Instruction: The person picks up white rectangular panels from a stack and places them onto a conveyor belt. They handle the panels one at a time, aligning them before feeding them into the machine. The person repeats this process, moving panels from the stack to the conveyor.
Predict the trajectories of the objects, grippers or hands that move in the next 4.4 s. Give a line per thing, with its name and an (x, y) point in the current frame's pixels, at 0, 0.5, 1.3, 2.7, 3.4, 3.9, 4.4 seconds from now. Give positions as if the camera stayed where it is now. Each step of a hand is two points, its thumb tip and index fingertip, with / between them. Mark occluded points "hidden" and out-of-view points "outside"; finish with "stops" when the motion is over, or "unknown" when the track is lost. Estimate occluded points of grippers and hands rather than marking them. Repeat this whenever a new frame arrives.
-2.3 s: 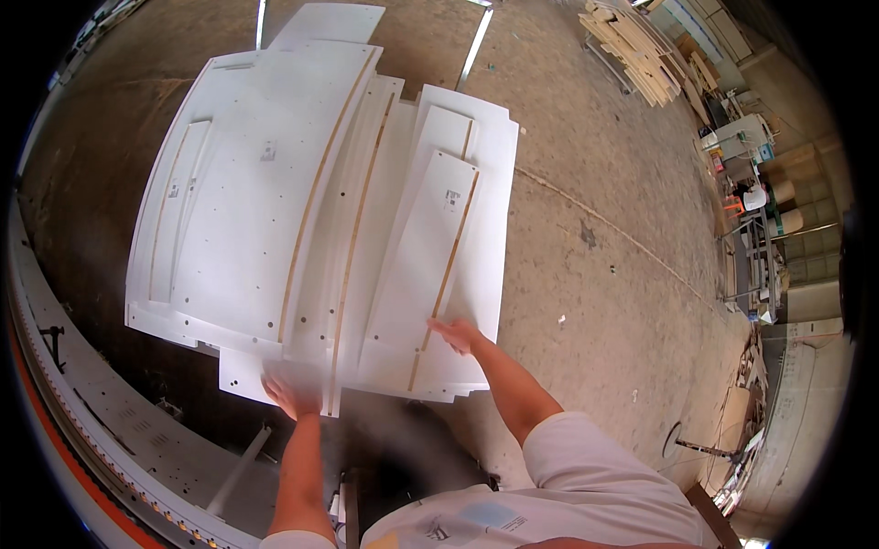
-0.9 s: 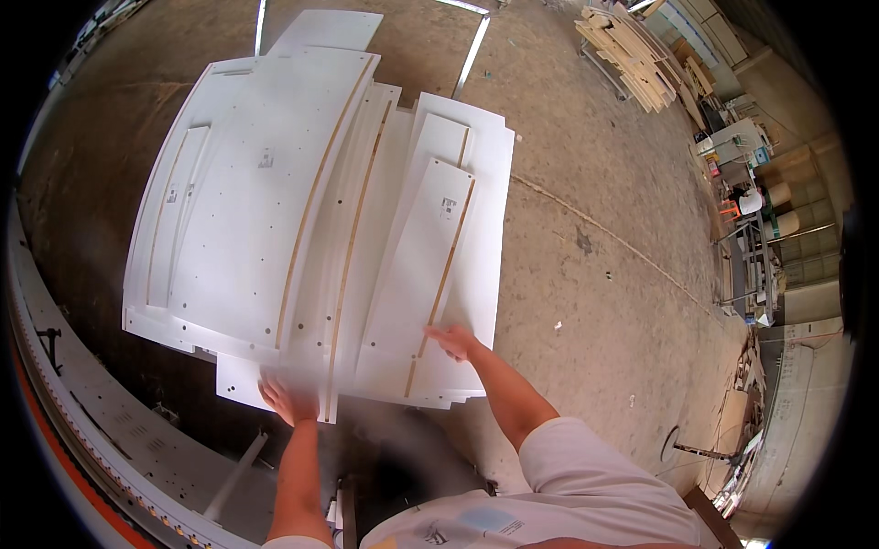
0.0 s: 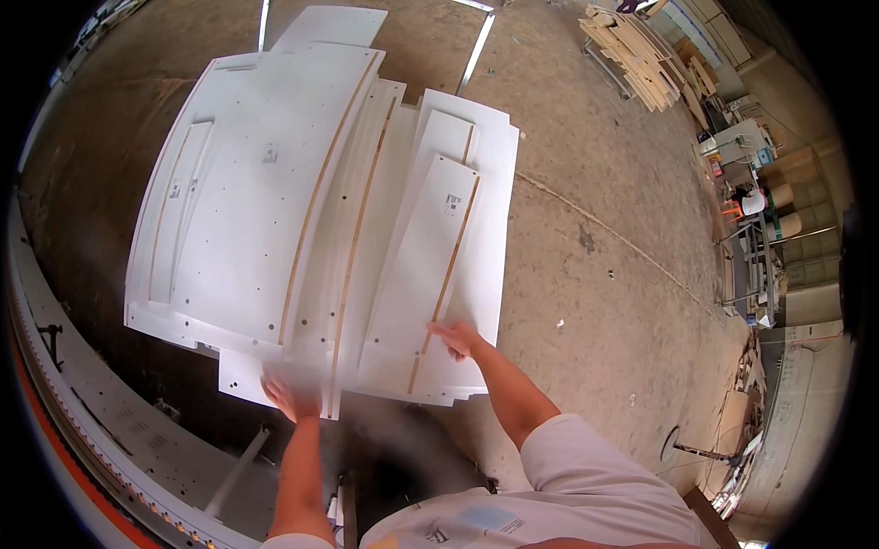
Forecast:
left hand: (302, 374)/(282, 365) (301, 375)/(281, 365) (300, 375)/(281, 365) (300, 376)/(281, 365) (306, 374)/(286, 364) (294, 364)/(296, 363) (293, 351)/(302, 348)

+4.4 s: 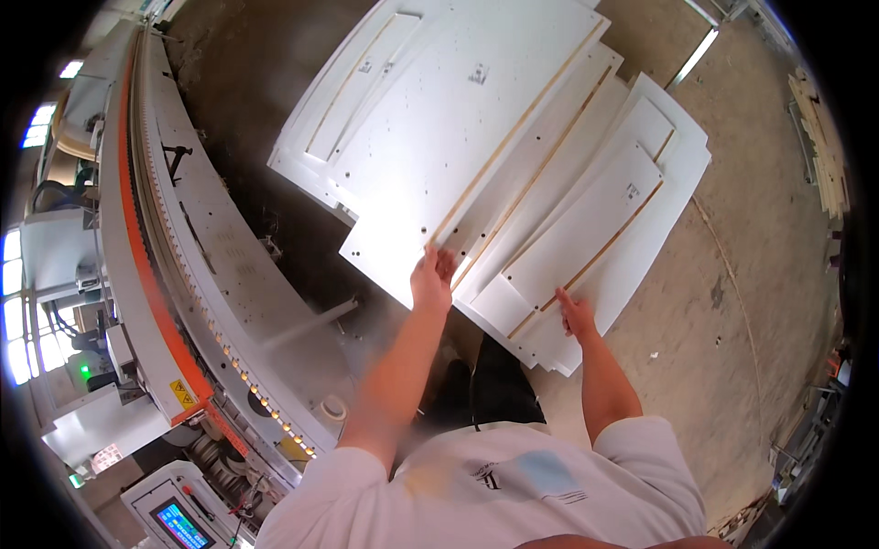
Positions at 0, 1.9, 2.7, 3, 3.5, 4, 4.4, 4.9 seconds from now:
large white drilled panel: (464, 93) (344, 462) (320, 478) (299, 465) (280, 428) (130, 279) stops
left hand: (428, 249)/(437, 250) (431, 525)/(435, 514) (428, 524)/(447, 514) (414, 513)/(435, 504) (385, 486)/(406, 479) (348, 471)/(363, 471) (350, 452)/(357, 450) (344, 449)/(347, 450)
right hand: (558, 289)/(565, 316) (328, 396)/(342, 394) (327, 426)/(341, 418) (310, 409)/(322, 402) (272, 374)/(285, 369) (345, 364)/(364, 368) (475, 367)/(488, 364) (483, 381)/(498, 374)

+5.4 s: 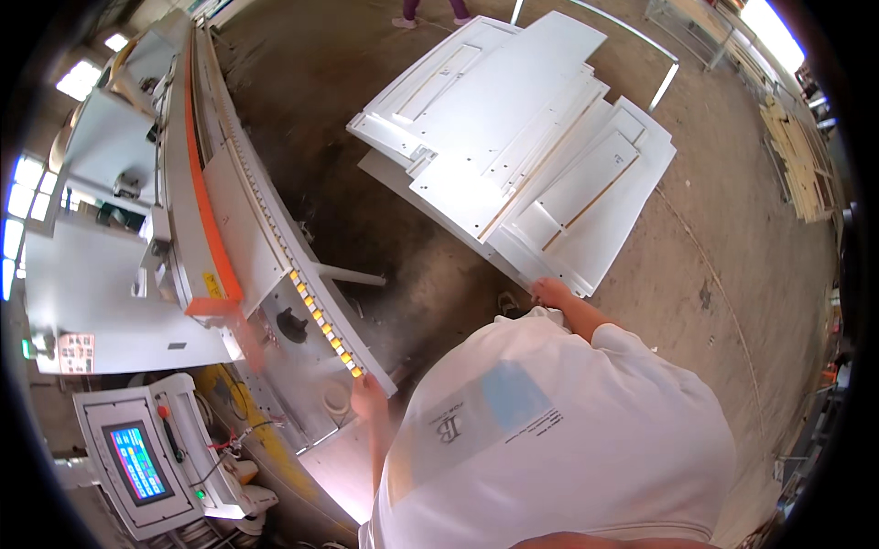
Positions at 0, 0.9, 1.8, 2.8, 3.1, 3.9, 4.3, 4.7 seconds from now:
narrow white grooved panel: (593, 178) (593, 178) (565, 185) (353, 379) (336, 418) (317, 416) (312, 409) (307, 411)
left hand: (369, 375)/(368, 379) (447, 375)/(446, 377) (455, 336)/(457, 339) (408, 437)/(403, 425) (390, 459)/(385, 453) (339, 401)/(319, 401) (334, 400)/(316, 398) (357, 371)/(355, 372)
right hand: (531, 287)/(534, 296) (574, 222)/(579, 232) (563, 214)/(561, 218) (454, 314)/(455, 310) (439, 318)/(439, 312) (516, 284)/(520, 280) (524, 290)/(529, 287) (521, 293)/(525, 290)

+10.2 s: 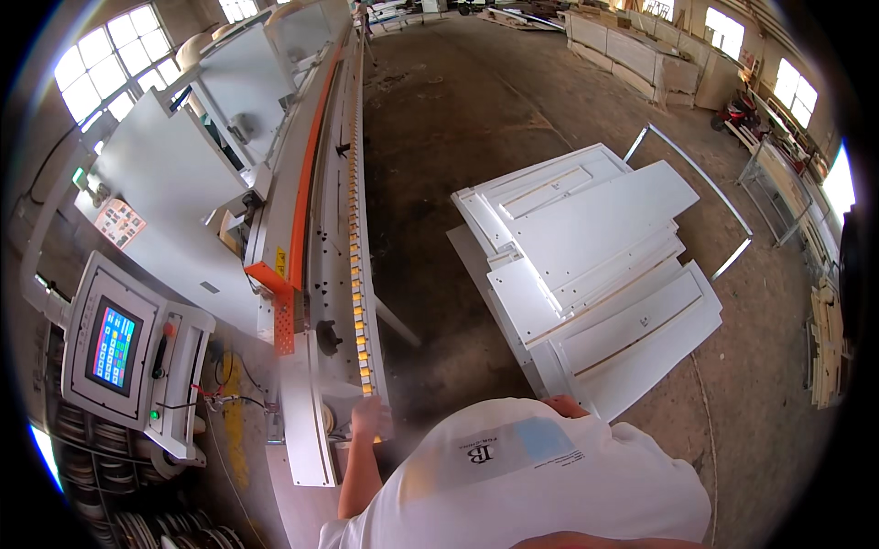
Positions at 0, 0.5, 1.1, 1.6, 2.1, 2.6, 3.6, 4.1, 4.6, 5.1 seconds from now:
left hand: (377, 398)/(382, 401) (380, 397)/(384, 401) (381, 398)/(385, 401) (381, 399)/(385, 402) (378, 399)/(381, 402) (371, 401)/(374, 404) (376, 402)/(378, 404) (391, 400)/(393, 399) (393, 382)/(396, 385) (390, 376)/(394, 376)
right hand: (540, 403)/(543, 407) (541, 402)/(542, 403) (538, 399)/(542, 405) (537, 398)/(539, 407) (540, 392)/(543, 401) (550, 386)/(553, 391) (536, 399)/(535, 397) (513, 394)/(520, 396) (523, 395)/(524, 391) (505, 370)/(513, 382)

